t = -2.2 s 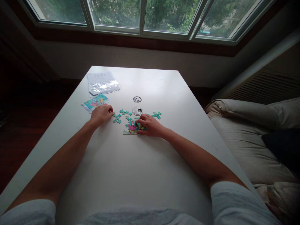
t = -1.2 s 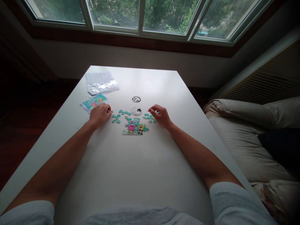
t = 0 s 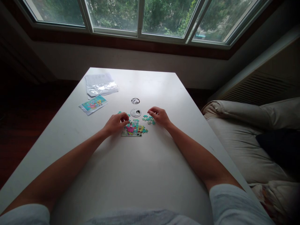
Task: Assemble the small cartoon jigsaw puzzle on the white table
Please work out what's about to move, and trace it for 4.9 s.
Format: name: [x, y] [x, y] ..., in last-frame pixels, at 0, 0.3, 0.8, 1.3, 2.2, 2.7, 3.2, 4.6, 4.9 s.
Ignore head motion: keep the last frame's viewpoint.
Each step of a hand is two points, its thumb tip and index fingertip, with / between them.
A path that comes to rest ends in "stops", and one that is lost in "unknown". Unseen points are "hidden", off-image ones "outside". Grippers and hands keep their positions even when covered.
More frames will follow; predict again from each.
small teal jigsaw piece: [151, 122] [150, 121] [146, 122] [146, 122] [142, 124] [142, 124] [142, 125] [143, 126] hidden
left hand: [128, 122]/[128, 121] [131, 125]/[133, 125] [133, 127]/[136, 128] [135, 130]/[136, 128] [134, 130]/[134, 126] [134, 130]/[134, 126] [134, 130]/[134, 126] [133, 128]/[134, 125] [131, 125]/[131, 124]
right hand: [149, 111]/[148, 113] [150, 122]/[151, 121] [148, 123]/[145, 123] [148, 123]/[145, 123] [144, 125]/[142, 123] [144, 126]/[141, 124] [144, 129]/[140, 126] [144, 128]/[144, 129] [145, 123]/[146, 124]

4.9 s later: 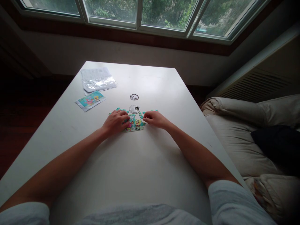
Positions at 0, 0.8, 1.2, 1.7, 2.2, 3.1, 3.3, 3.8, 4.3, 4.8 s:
small teal jigsaw piece: hidden hidden [128, 121] [134, 121] [141, 118] [142, 127] stops
left hand: [130, 122]/[130, 121] [129, 122]/[130, 121] [130, 122]/[130, 122] [134, 121]/[131, 121] [135, 127]/[136, 126] [137, 131]/[143, 125] stops
right hand: [144, 120]/[145, 121] [141, 120]/[142, 122] [140, 120]/[141, 122] [137, 122]/[137, 122] [143, 120]/[141, 118] [145, 127]/[146, 128] [145, 128]/[145, 129] [145, 128]/[145, 127] [144, 127]/[145, 127] [145, 128]/[145, 130]

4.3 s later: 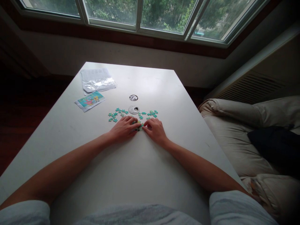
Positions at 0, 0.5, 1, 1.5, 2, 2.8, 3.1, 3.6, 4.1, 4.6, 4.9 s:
partly assembled cartoon jigsaw puzzle: [139, 125] [138, 126] [132, 127] stops
small teal jigsaw piece: hidden hidden hidden hidden hidden hidden hidden [119, 121] [131, 121] [140, 124] [144, 122]
left hand: [137, 131]/[143, 126] [136, 131]/[142, 126] [124, 116]/[126, 114] [120, 114]/[121, 113] [120, 115]/[121, 114] [120, 116]/[120, 117] [120, 117]/[119, 117] [120, 122]/[120, 121] [132, 123]/[131, 123] [138, 128]/[139, 124] [137, 127]/[136, 128]
right hand: [143, 127]/[145, 127] [144, 128]/[144, 130] [145, 128]/[144, 129] [146, 128]/[144, 129] [146, 128]/[144, 129] [146, 128]/[144, 129] [146, 128]/[144, 129] [146, 129]/[144, 129] [145, 126]/[145, 129] [141, 127]/[143, 126] [146, 124]/[143, 120]

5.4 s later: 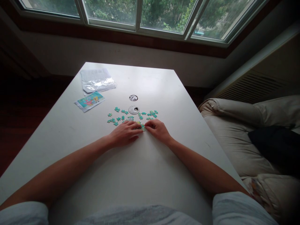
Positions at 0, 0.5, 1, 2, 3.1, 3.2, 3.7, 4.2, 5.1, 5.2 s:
partly assembled cartoon jigsaw puzzle: [139, 126] [139, 126] [137, 126] [128, 131] [128, 129] [129, 129] [129, 129] [129, 128] [131, 129] [132, 129]
small teal jigsaw piece: [144, 127] [144, 127] [145, 128] [142, 134] [142, 134] [142, 134] [142, 134] [142, 134] hidden hidden
small teal jigsaw piece: [123, 117] [123, 117] [123, 117] [121, 118] [140, 124] [142, 127] [141, 128] [142, 129] [145, 131] [145, 131]
left hand: [137, 136]/[144, 132] [138, 136]/[144, 132] [137, 138]/[143, 132] [135, 154]/[139, 139] [138, 152]/[140, 137] [138, 151]/[140, 137] [138, 152]/[140, 137] [138, 152]/[140, 137] [139, 152]/[142, 138] [139, 154]/[142, 140]
right hand: [146, 127]/[145, 127] [146, 127]/[146, 128] [147, 124]/[148, 126] [122, 120]/[122, 117] [141, 124]/[139, 123] [142, 127]/[141, 125] [143, 128]/[142, 128] [143, 128]/[143, 129] [155, 114]/[154, 116] [155, 114]/[155, 116]

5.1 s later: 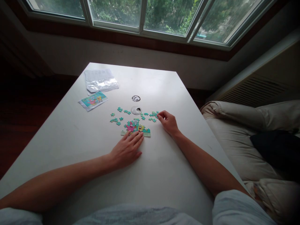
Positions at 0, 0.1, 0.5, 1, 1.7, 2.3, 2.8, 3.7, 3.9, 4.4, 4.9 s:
small teal jigsaw piece: [154, 113] [154, 113] [154, 113] [154, 113] [154, 113] [154, 113] [154, 113] [152, 113] [153, 114] [144, 115] [137, 118]
right hand: [158, 115]/[158, 117] [158, 115]/[158, 116] [158, 115]/[158, 117] [146, 134]/[153, 134] [160, 116]/[159, 116] [157, 118]/[154, 117] [155, 116]/[153, 113] [151, 115]/[151, 113] [152, 115]/[151, 114] [145, 115]/[143, 114] [138, 118]/[133, 116]

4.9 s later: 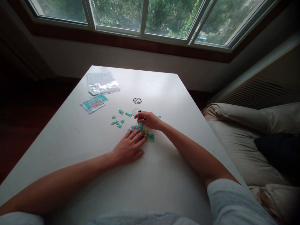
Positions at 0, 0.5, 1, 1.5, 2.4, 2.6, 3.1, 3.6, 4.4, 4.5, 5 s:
small teal jigsaw piece: [122, 121] [122, 121] [122, 121] [122, 121] [122, 121] [123, 121] [125, 122] [127, 129] [126, 133] stops
left hand: [144, 152]/[147, 139] [143, 152]/[147, 139] [144, 152]/[147, 139] [143, 152]/[147, 139] [143, 167]/[145, 150] [138, 164]/[138, 147] [131, 159]/[129, 144] stops
right hand: [140, 121]/[135, 119] [136, 122]/[131, 122] [137, 123]/[131, 122] [136, 124]/[136, 123] [128, 122]/[125, 120] [125, 123]/[122, 121] [127, 124]/[125, 123] [129, 129]/[126, 129] [126, 131]/[125, 132] [126, 131]/[125, 132] [131, 124]/[129, 125]

